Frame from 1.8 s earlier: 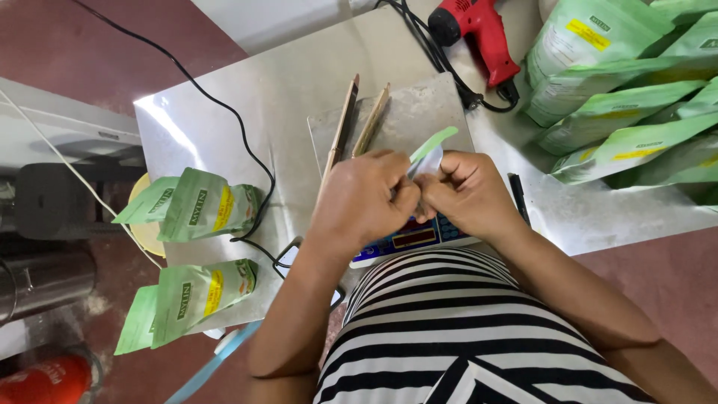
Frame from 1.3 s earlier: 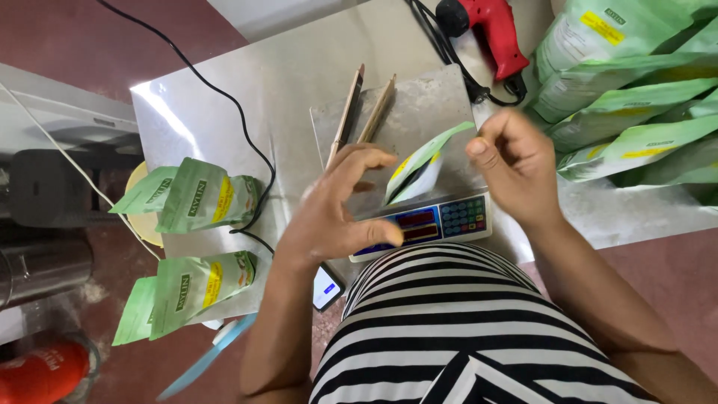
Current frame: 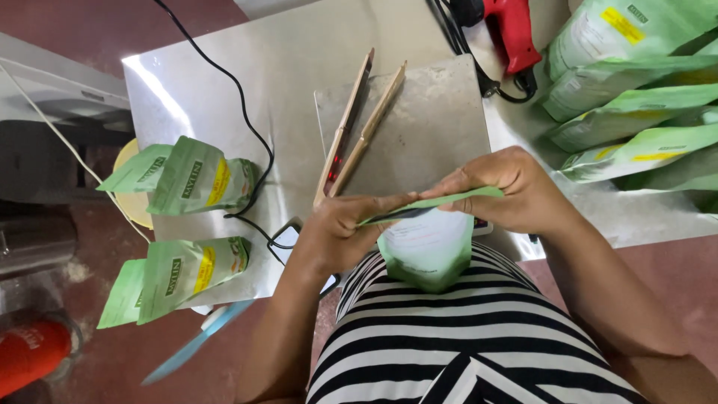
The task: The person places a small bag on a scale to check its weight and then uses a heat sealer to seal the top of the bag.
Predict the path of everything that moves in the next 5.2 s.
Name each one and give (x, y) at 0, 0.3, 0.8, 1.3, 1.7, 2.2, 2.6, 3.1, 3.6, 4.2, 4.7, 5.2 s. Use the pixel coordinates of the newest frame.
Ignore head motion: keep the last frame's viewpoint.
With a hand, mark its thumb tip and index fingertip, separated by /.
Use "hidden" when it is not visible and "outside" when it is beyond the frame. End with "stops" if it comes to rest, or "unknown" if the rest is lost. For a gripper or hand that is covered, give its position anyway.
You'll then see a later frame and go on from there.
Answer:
green stand-up pouch: (427, 238) (422, 242) (413, 251) (413, 249) (412, 243) (413, 225) (418, 199) (415, 189) (411, 199) (434, 186) (413, 190) (406, 189)
left hand: (401, 215)/(415, 196) (391, 220)/(408, 205) (394, 231)/(398, 220) (407, 223)/(398, 218) (394, 220)/(403, 211) (381, 198)/(398, 202) (368, 167)/(364, 209) (389, 229)/(368, 218) (384, 220)/(364, 240) (385, 231)/(381, 251) (429, 237)/(420, 209) (378, 200)/(383, 221)
right hand: (436, 207)/(429, 200) (430, 214)/(420, 202) (414, 219)/(422, 217) (402, 218)/(414, 213) (412, 213)/(419, 207) (443, 172)/(435, 181) (446, 136)/(440, 154) (462, 136)/(452, 169) (452, 150)/(445, 182) (478, 127)/(467, 164) (448, 156)/(435, 166) (413, 223)/(416, 204)

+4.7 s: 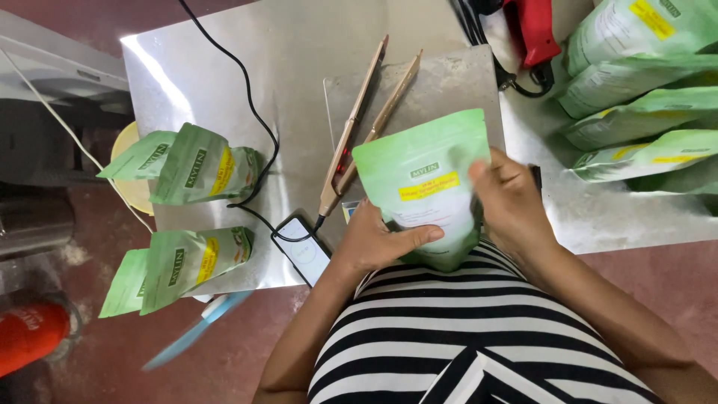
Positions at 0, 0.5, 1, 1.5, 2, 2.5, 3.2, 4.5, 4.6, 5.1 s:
green stand-up pouch: (429, 189) (422, 188) (427, 167) (415, 174) (442, 164) (430, 155) (442, 154) (457, 156) stops
beige flat iron heat sealer: (363, 121) (363, 121) (363, 121) (363, 121) (374, 109) (341, 105) (313, 154) (359, 154) stops
left hand: (442, 237)/(434, 208) (391, 198)/(395, 219) (390, 193)/(398, 179) (378, 185)/(393, 177) (387, 157)/(338, 111) (353, 157)/(320, 137) (311, 241)/(283, 182) (350, 225)/(325, 192) (350, 223)/(325, 192) (343, 216)/(323, 193)
right hand: (466, 154)/(450, 163) (425, 222)/(428, 202) (475, 143)/(460, 141) (474, 140)/(462, 143) (493, 120)/(477, 133) (493, 114)/(467, 107) (502, 78)/(464, 107) (488, 85)/(467, 84) (484, 83)/(470, 87) (497, 81)/(477, 91)

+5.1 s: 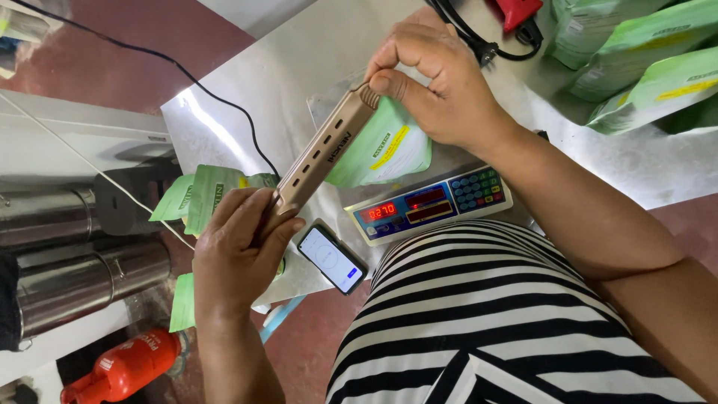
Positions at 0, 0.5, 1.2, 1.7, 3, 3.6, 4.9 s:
beige flat iron heat sealer: (317, 159) (319, 157) (335, 127) (341, 123) (349, 126) (344, 121) (321, 147)
left hand: (298, 220)/(278, 204) (298, 223)/(276, 204) (315, 196)/(288, 171) (317, 187)/(297, 180) (324, 190)/(304, 185) (317, 180)/(293, 206) (304, 207)/(283, 220)
right hand: (369, 76)/(374, 86) (366, 75)/(372, 86) (405, 53)/(381, 39) (392, 40)/(395, 33) (399, 45)/(401, 35) (386, 34)/(397, 44) (354, 74)/(367, 76)

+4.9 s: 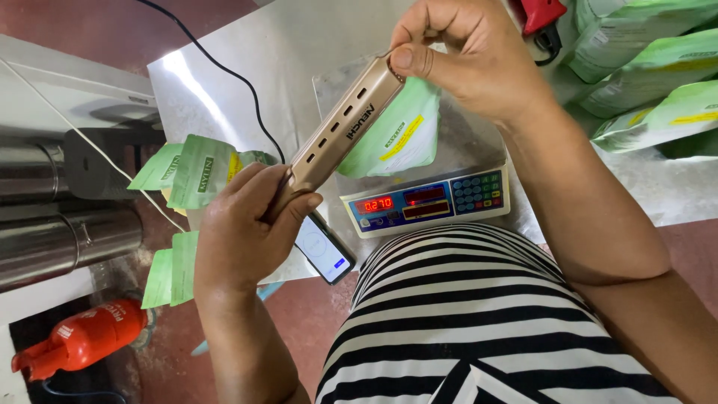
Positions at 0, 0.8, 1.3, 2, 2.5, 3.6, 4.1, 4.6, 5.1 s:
beige flat iron heat sealer: (339, 130) (328, 125) (357, 97) (361, 98) (364, 98) (283, 133) (277, 139) (277, 146) (276, 149)
left hand: (313, 192)/(288, 204) (310, 199)/(285, 174) (337, 171)/(300, 180) (340, 163)/(295, 189) (342, 166)/(304, 181) (283, 205)/(279, 195) (281, 214)/(274, 190) (286, 220)/(275, 199) (287, 214)/(272, 198)
right hand: (386, 54)/(398, 58) (391, 47)/(374, 30) (428, 5)/outside (423, 10)/(419, 4) (425, 10)/(426, 3) (391, 58)/(391, 72) outside/(454, 9) (405, 41)/(408, 42) (359, 124)/(341, 96)

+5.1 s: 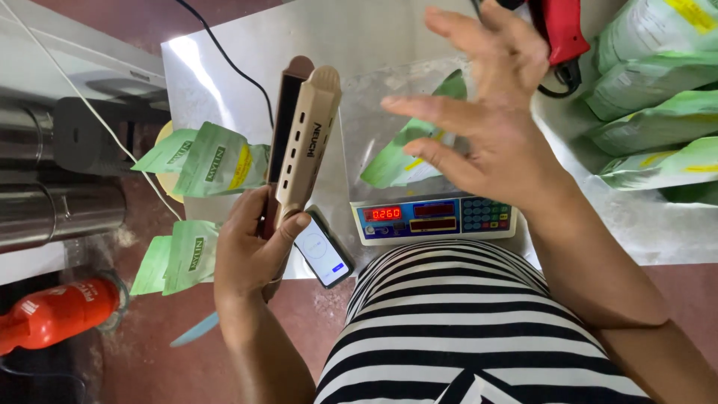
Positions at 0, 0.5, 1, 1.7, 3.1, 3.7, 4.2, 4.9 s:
green stand-up pouch: (411, 155) (411, 155) (411, 155) (411, 155) (430, 148) (437, 163) (447, 195) (636, 256)
beige flat iron heat sealer: (301, 148) (297, 152) (338, 166) (361, 157) (265, 95) (311, 90) (319, 107) (319, 107)
left hand: (305, 216)/(288, 197) (299, 223)/(278, 213) (319, 238)/(285, 233) (339, 229)/(295, 239) (270, 165)/(258, 157) (324, 106)/(302, 117) (316, 117)/(323, 102) (513, 273)/(487, 272)
right hand: (403, 137)/(386, 107) (392, 139)/(394, 126) (456, 85)/(420, 54) (420, 81)/(403, 83) (463, 80)/(425, 49) (471, 141)/(461, 143) (509, 185)/(489, 185) outside/(699, 257)

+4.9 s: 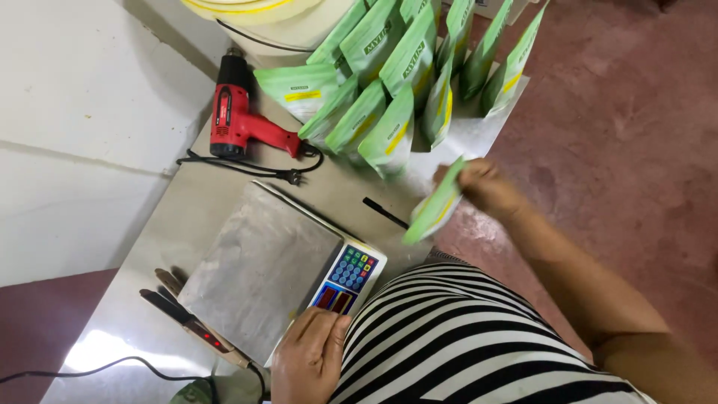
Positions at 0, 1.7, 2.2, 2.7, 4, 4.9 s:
green stand-up pouch: (435, 204) hidden hidden (394, 202) stops
green stand-up pouch: (196, 394) (196, 394) outside (279, 360) (276, 303) (300, 273)
left hand: (344, 321)/(340, 332) outside outside outside (257, 392)/(191, 368) (245, 381)/(252, 388)

